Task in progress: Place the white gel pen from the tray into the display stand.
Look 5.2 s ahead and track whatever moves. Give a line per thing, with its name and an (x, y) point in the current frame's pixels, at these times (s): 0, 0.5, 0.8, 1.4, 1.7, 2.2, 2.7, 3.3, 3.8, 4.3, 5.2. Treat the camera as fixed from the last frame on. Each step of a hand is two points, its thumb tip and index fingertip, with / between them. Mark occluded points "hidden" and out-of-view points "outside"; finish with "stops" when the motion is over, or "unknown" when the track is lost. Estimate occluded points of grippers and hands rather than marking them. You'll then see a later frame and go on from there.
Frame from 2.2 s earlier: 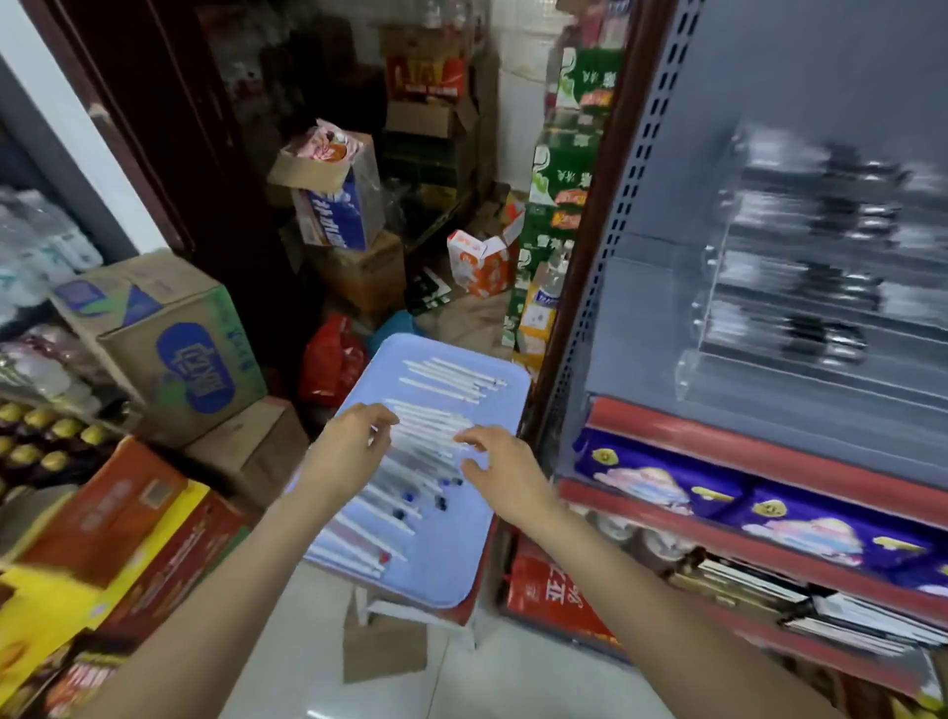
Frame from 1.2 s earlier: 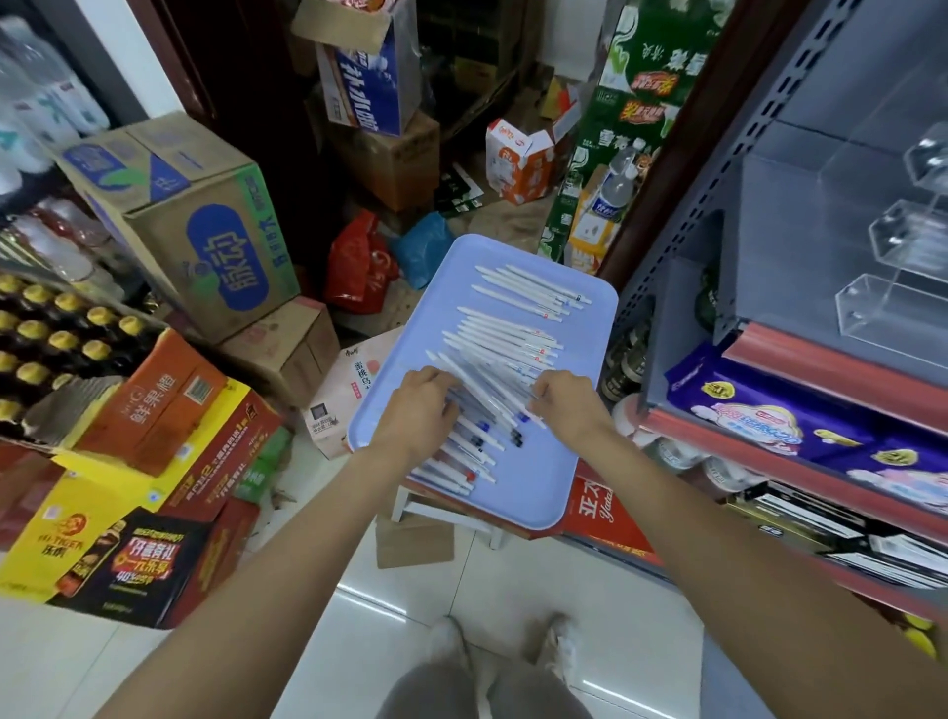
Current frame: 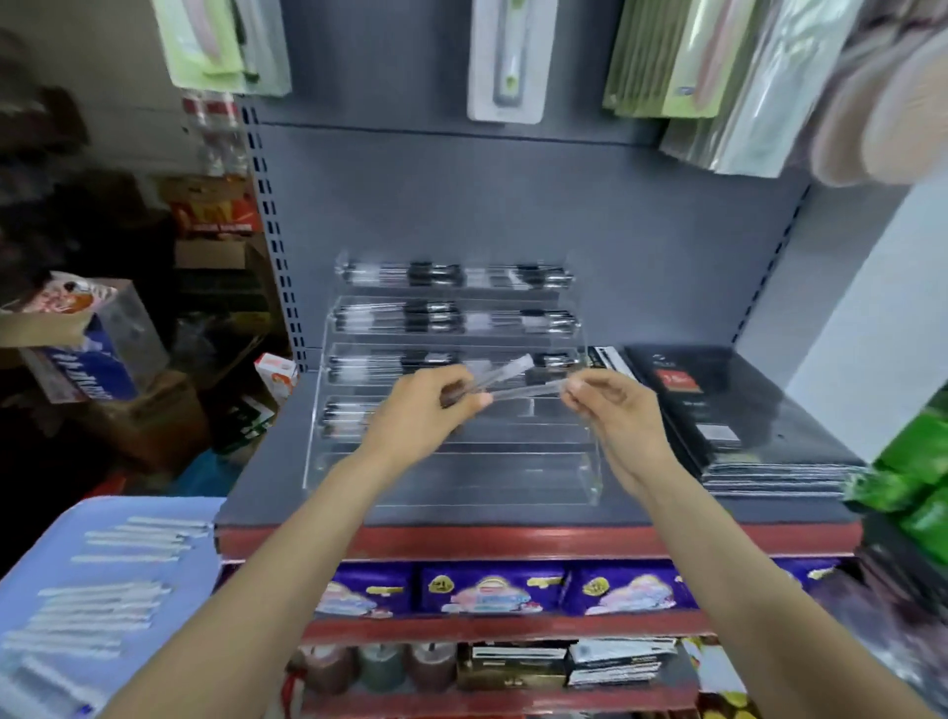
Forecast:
clear gel pen with dark cap: (515, 393) (527, 409) (532, 421) (532, 421) (532, 421) (532, 421) (532, 421) hidden hidden hidden hidden
clear gel pen with black cap: (486, 381) (509, 385) (510, 386) (535, 415) (524, 418) (528, 418) (528, 418) hidden hidden hidden hidden
clear gel pen with blue cap: hidden hidden hidden hidden hidden hidden hidden outside outside outside (176, 516)
clear gel pen with dark cap: hidden hidden hidden hidden hidden hidden hidden (18, 680) (18, 689) (28, 636) (214, 464)
left hand: (489, 393)/(472, 410) (505, 390)/(493, 393) (515, 388)/(499, 383) (524, 408)/(527, 403) (481, 409)/(482, 407) (497, 399)/(497, 389) (190, 518)/(198, 513) outside outside outside (185, 503)/(154, 429)
right hand: (567, 385)/(565, 380) (579, 392)/(589, 363) (575, 395)/(583, 366) (586, 384)/(585, 364) (586, 389)/(584, 367) (585, 384)/(587, 356) (254, 520)/(239, 507) outside/(65, 689) (46, 713)/outside (71, 677)/(40, 694) (231, 520)/(221, 528)

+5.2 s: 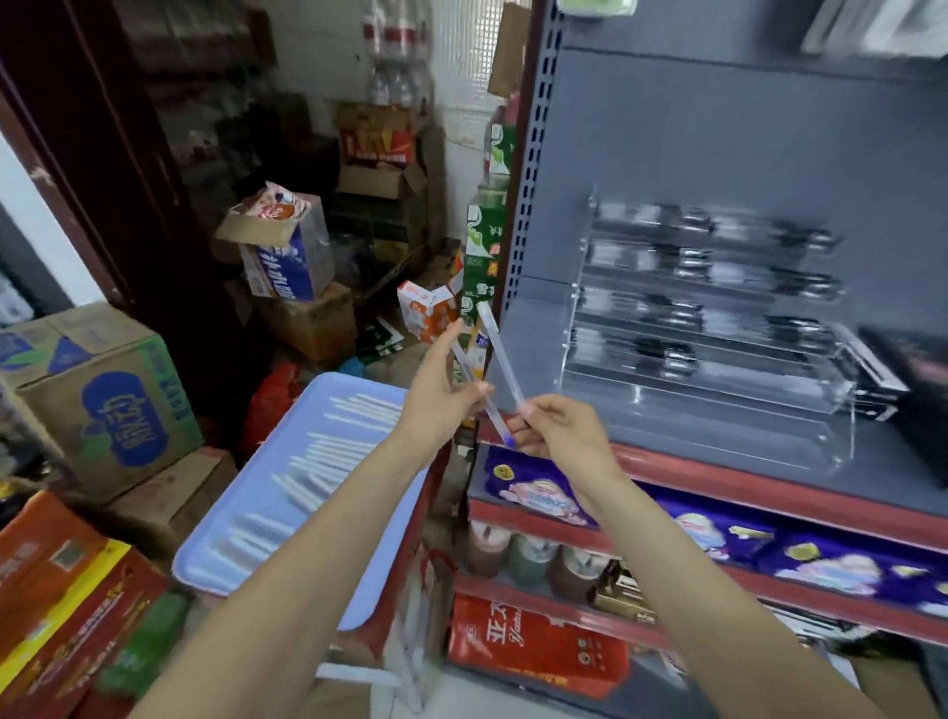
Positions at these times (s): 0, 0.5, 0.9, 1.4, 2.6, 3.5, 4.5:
clear gel pen with blue cap: (483, 393) (577, 369) (722, 347) (801, 339) (814, 378) (813, 382) hidden
clear gel pen with dark cap: (502, 359) (565, 346) (724, 353) (837, 361) (771, 393) (771, 393) hidden
left hand: (489, 384)/(465, 320) (581, 359)/(586, 350) (691, 364)/(701, 358) (793, 368)/(784, 363) (786, 371)/(792, 367) (679, 360)/(683, 354) (255, 522)/(270, 504)
right hand: (523, 406)/(515, 410) (587, 402)/(576, 411) (746, 343)/(746, 348) (889, 349)/(899, 357) (846, 375)/(844, 338) (701, 375)/(686, 353) (348, 504)/(348, 501)

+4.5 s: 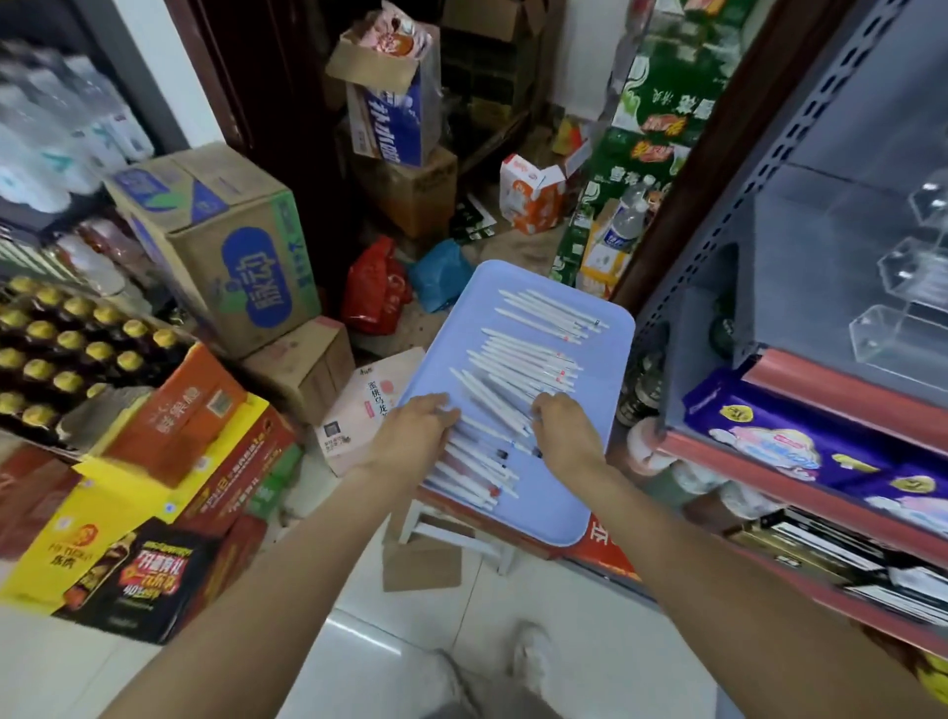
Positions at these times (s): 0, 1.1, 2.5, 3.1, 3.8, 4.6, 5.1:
clear gel pen with blue cap: (504, 397) (574, 355) outside outside outside hidden hidden
clear gel pen with black cap: (471, 434) (545, 370) outside outside outside hidden hidden
left hand: (453, 422)/(458, 403) (543, 332)/(547, 338) outside outside outside (532, 419)/(524, 404) (445, 467)/(437, 414)
right hand: (543, 417)/(537, 412) (583, 396)/(584, 394) outside outside outside (639, 433)/(619, 396) (494, 449)/(487, 435)

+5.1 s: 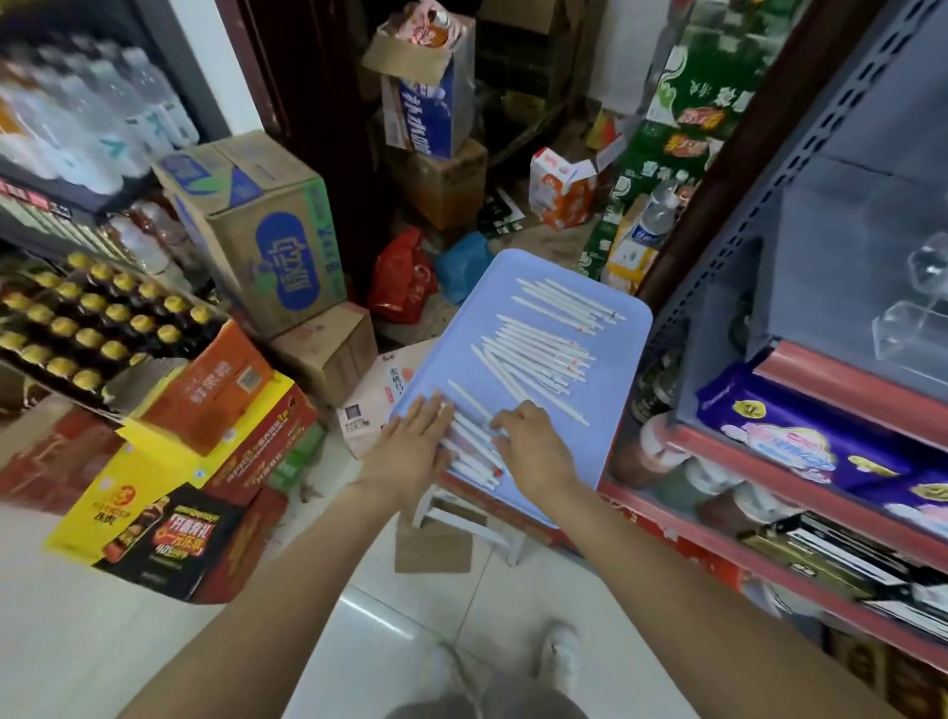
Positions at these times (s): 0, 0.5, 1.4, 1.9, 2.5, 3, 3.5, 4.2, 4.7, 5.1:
clear gel pen with red cap: (468, 451) (461, 440) (481, 353) (676, 298) outside outside outside outside outside outside
clear gel pen with black cap: (474, 433) (475, 425) (539, 369) (686, 303) outside outside outside stops
left hand: (451, 445)/(447, 394) (444, 427)/(449, 414) (467, 372)/(480, 370) (660, 286)/(649, 289) outside outside outside outside outside (927, 334)/(923, 321)
right hand: (500, 432)/(495, 419) (501, 431)/(514, 437) (536, 400)/(537, 393) (672, 363)/(682, 355) outside outside outside outside outside outside

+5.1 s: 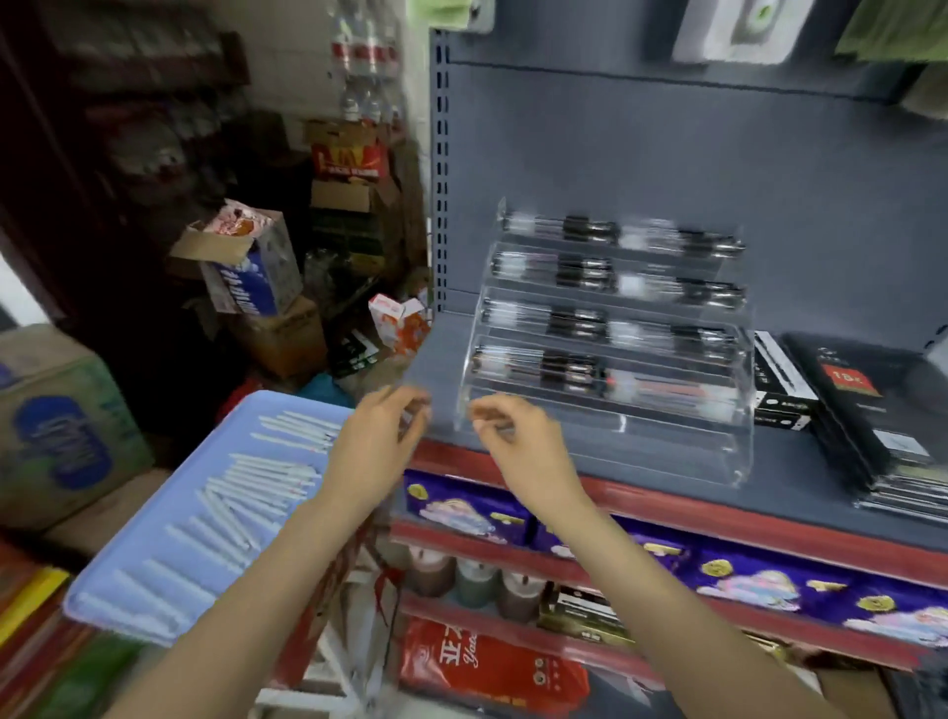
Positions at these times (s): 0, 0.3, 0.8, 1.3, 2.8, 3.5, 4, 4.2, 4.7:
white gel pen: hidden hidden (152, 547) (138, 583) (233, 476) (514, 372) (513, 406) (505, 411) (497, 419)
white gel pen: hidden hidden (153, 577) (130, 595) (243, 451) (447, 335) (456, 361) (460, 370) (483, 393)
white gel pen: hidden hidden (134, 590) (131, 602) (243, 440) (446, 331) (452, 353) (462, 354) (491, 371)
white gel pen: hidden hidden (131, 622) (119, 610) (224, 425) (441, 327) (450, 349) (453, 352) (484, 364)
left hand: (422, 408)/(428, 399) (170, 525)/(190, 511) (92, 619)/(108, 570) (100, 603)/(111, 561) (254, 415)/(263, 437) (442, 349)/(433, 365) (459, 363)/(450, 379) (453, 376)/(448, 383) (488, 381)/(498, 383)
right hand: (478, 422)/(463, 408) (263, 524)/(261, 505) (158, 598)/(180, 555) (148, 608)/(184, 574) (254, 442)/(282, 412) (565, 359)/(575, 360) (547, 404)/(546, 405) (547, 414)/(548, 416) (527, 381)/(521, 375)

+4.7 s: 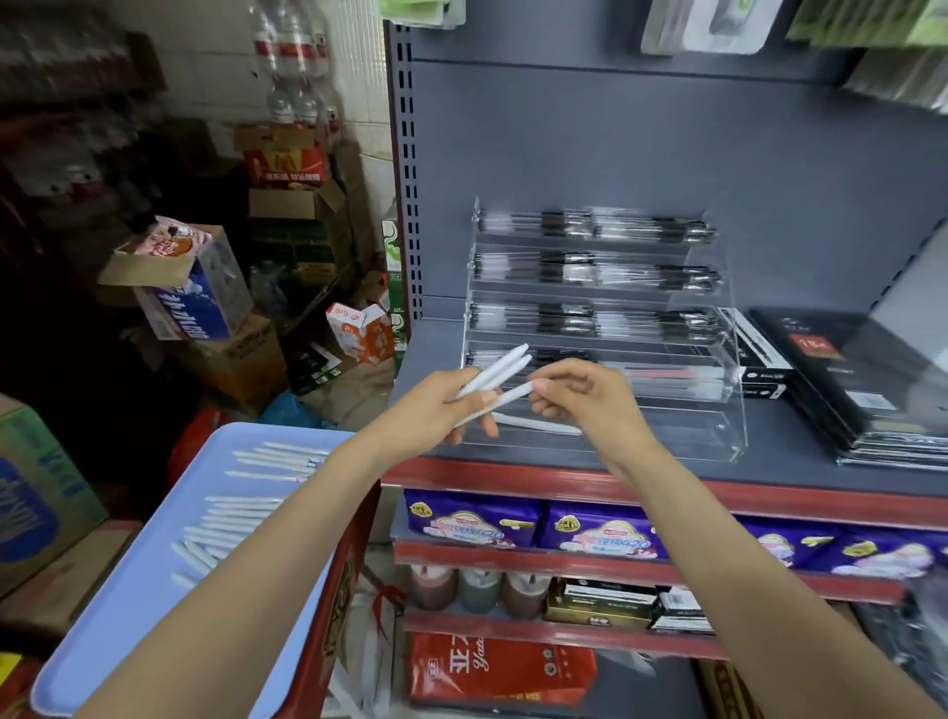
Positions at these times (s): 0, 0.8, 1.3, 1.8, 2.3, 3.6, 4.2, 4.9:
white gel pen: (496, 403) (523, 422) stops
white gel pen: (498, 378) (493, 359) (516, 390) (550, 406) (519, 422) stops
white gel pen: (490, 372) (480, 355) (499, 382) (464, 355) (483, 367) (529, 424) (515, 421) (474, 420)
left hand: (497, 389)/(505, 390) (484, 371)/(479, 376) (503, 395)/(505, 400) (458, 360)/(473, 368) (466, 375)/(480, 368) (460, 406)/(444, 370) (462, 407)/(457, 388) (413, 411)/(414, 398)
right hand: (536, 385)/(530, 380) (567, 425)/(572, 421) (557, 388)/(552, 383) (582, 400)/(581, 397) (562, 423)/(560, 422) (571, 415)/(567, 417) (554, 426)/(552, 433) (473, 424)/(464, 417)

